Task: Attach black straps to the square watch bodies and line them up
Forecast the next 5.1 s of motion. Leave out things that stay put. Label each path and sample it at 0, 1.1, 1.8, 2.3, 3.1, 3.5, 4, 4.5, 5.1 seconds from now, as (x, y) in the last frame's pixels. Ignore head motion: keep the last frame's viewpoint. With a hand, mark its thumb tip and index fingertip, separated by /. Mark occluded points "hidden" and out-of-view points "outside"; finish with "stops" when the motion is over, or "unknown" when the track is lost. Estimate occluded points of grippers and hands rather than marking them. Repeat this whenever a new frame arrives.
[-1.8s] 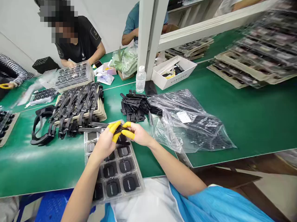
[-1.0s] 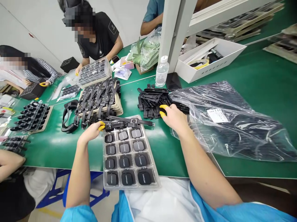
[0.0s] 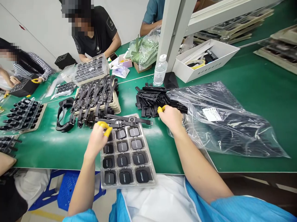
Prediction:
square black watch body: (134, 132) (134, 127) (131, 122) (134, 125) (137, 123) (137, 123) (133, 123) (126, 125) (135, 125)
black perforated strap: hidden (167, 106) (142, 125) (142, 133) (142, 127) (141, 128) (144, 128) (112, 120) (134, 136)
black buckle strap: hidden (169, 108) (147, 138) (146, 138) hidden hidden (147, 135) (139, 130) (143, 130)
left hand: (110, 128)/(109, 129) (132, 129)/(132, 128) (131, 124)/(134, 115) (131, 128)/(140, 119) (135, 126)/(139, 118) (136, 127)/(139, 120) (135, 125)/(134, 120) (103, 112)/(101, 115) (131, 126)/(139, 118)
right hand: (160, 109)/(162, 111) (163, 104)/(162, 105) (141, 119)/(139, 128) (134, 127)/(137, 131) (139, 119)/(142, 120) (137, 121)/(141, 120) (139, 120)/(138, 120) (134, 127)/(137, 130) (135, 127)/(138, 130)

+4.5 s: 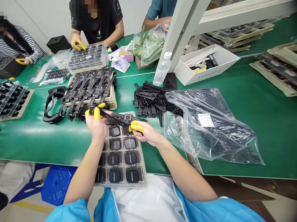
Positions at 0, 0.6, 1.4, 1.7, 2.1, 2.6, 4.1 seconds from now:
square black watch body: (122, 122) (130, 123) (132, 123) (131, 123) (127, 120) (127, 130) hidden
square black watch body: (114, 131) hidden hidden hidden hidden hidden (127, 117)
black perforated strap: (107, 115) (128, 134) (133, 137) (130, 138) (114, 117) (114, 128) hidden
black buckle strap: (135, 129) (138, 130) (138, 127) (137, 128) (140, 124) (140, 132) (139, 137)
left hand: (98, 106)/(95, 109) (126, 124)/(136, 117) (130, 127)/(137, 117) (128, 126)/(136, 118) (119, 121)/(123, 113) (116, 126)/(118, 126) (130, 122)/(130, 115)
right hand: (130, 125)/(132, 129) (131, 125)/(133, 129) (131, 124)/(134, 127) (130, 123)/(132, 127) (135, 126)/(134, 125) (145, 133)/(142, 132) (159, 110)/(158, 114)

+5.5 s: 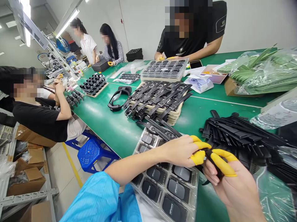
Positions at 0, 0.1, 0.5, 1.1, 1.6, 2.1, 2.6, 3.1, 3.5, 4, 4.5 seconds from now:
square black watch body: (206, 152) (206, 153) (204, 152) (194, 147) (203, 152) (203, 152) (202, 151) (205, 148) (204, 151) stops
black perforated strap: (215, 164) (216, 165) (215, 165) (185, 128) (191, 170) (190, 170) (189, 170) (188, 167) stops
black buckle strap: (211, 177) (211, 178) (212, 178) (212, 175) (211, 168) (211, 161) (211, 163) (210, 164) (206, 164) stops
left hand: (201, 155)/(209, 148) (200, 157)/(208, 149) (199, 156)/(209, 148) (191, 128)/(186, 126) (195, 151)/(213, 148) (194, 152)/(211, 147) (195, 152)/(209, 147) (194, 150)/(210, 146) (191, 149)/(210, 147) (190, 149)/(208, 147) (199, 154)/(213, 148)
right hand: (208, 153)/(212, 159) (207, 152)/(212, 158) (206, 154)/(211, 157) (204, 155)/(205, 175) (205, 155)/(202, 162) (208, 153)/(209, 164) (207, 153)/(210, 165) (209, 152)/(209, 160) stops

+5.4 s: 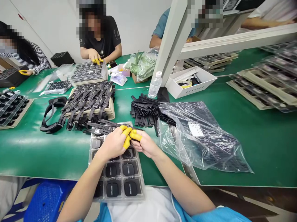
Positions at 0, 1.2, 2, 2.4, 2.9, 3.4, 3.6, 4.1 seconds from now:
square black watch body: (130, 134) (113, 143) stops
black buckle strap: (135, 139) (126, 144) stops
long black strap: hidden hidden hidden hidden hidden hidden (138, 101) (137, 94)
left hand: (126, 138)/(133, 129) (86, 139)/(87, 137) (85, 147)/(85, 145) stops
right hand: (128, 134)/(131, 137) (131, 129)/(131, 129) (140, 103)/(143, 105) (143, 98)/(145, 98) (146, 98)/(146, 98) (139, 99)/(145, 100) (132, 102)/(138, 99) (133, 91)/(134, 89)

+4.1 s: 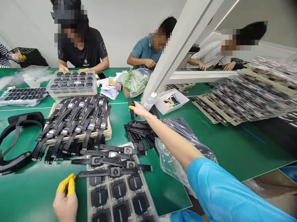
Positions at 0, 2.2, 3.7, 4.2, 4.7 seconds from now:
long black strap: (132, 110) (130, 111) (134, 105) hidden hidden
short black buckle strap: (131, 105) (125, 112) (125, 112) (125, 111) (128, 111)
right hand: (128, 107)/(129, 106) (135, 107)/(136, 101) (132, 108)/(133, 104) (128, 113)/(127, 112) (128, 114)/(129, 113)

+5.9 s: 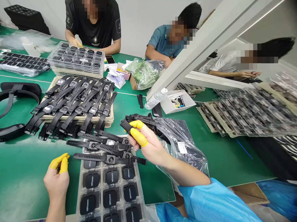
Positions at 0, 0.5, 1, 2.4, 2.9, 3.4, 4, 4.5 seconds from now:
square black watch body: (90, 164) (90, 164) (90, 164) (90, 164) (90, 164) (89, 166) (93, 161) (148, 179)
short black buckle strap: (128, 128) (127, 134) (130, 139) (135, 98) stops
pair of black straps: hidden hidden hidden hidden (152, 121) (154, 114) (168, 148) (155, 196)
right hand: (131, 130)/(126, 132) (128, 141)/(124, 137) (123, 149)/(123, 140) (137, 114)/(141, 112) (150, 123)/(150, 119) (158, 121)/(157, 117) (172, 135)/(168, 135) (151, 189)/(146, 190)

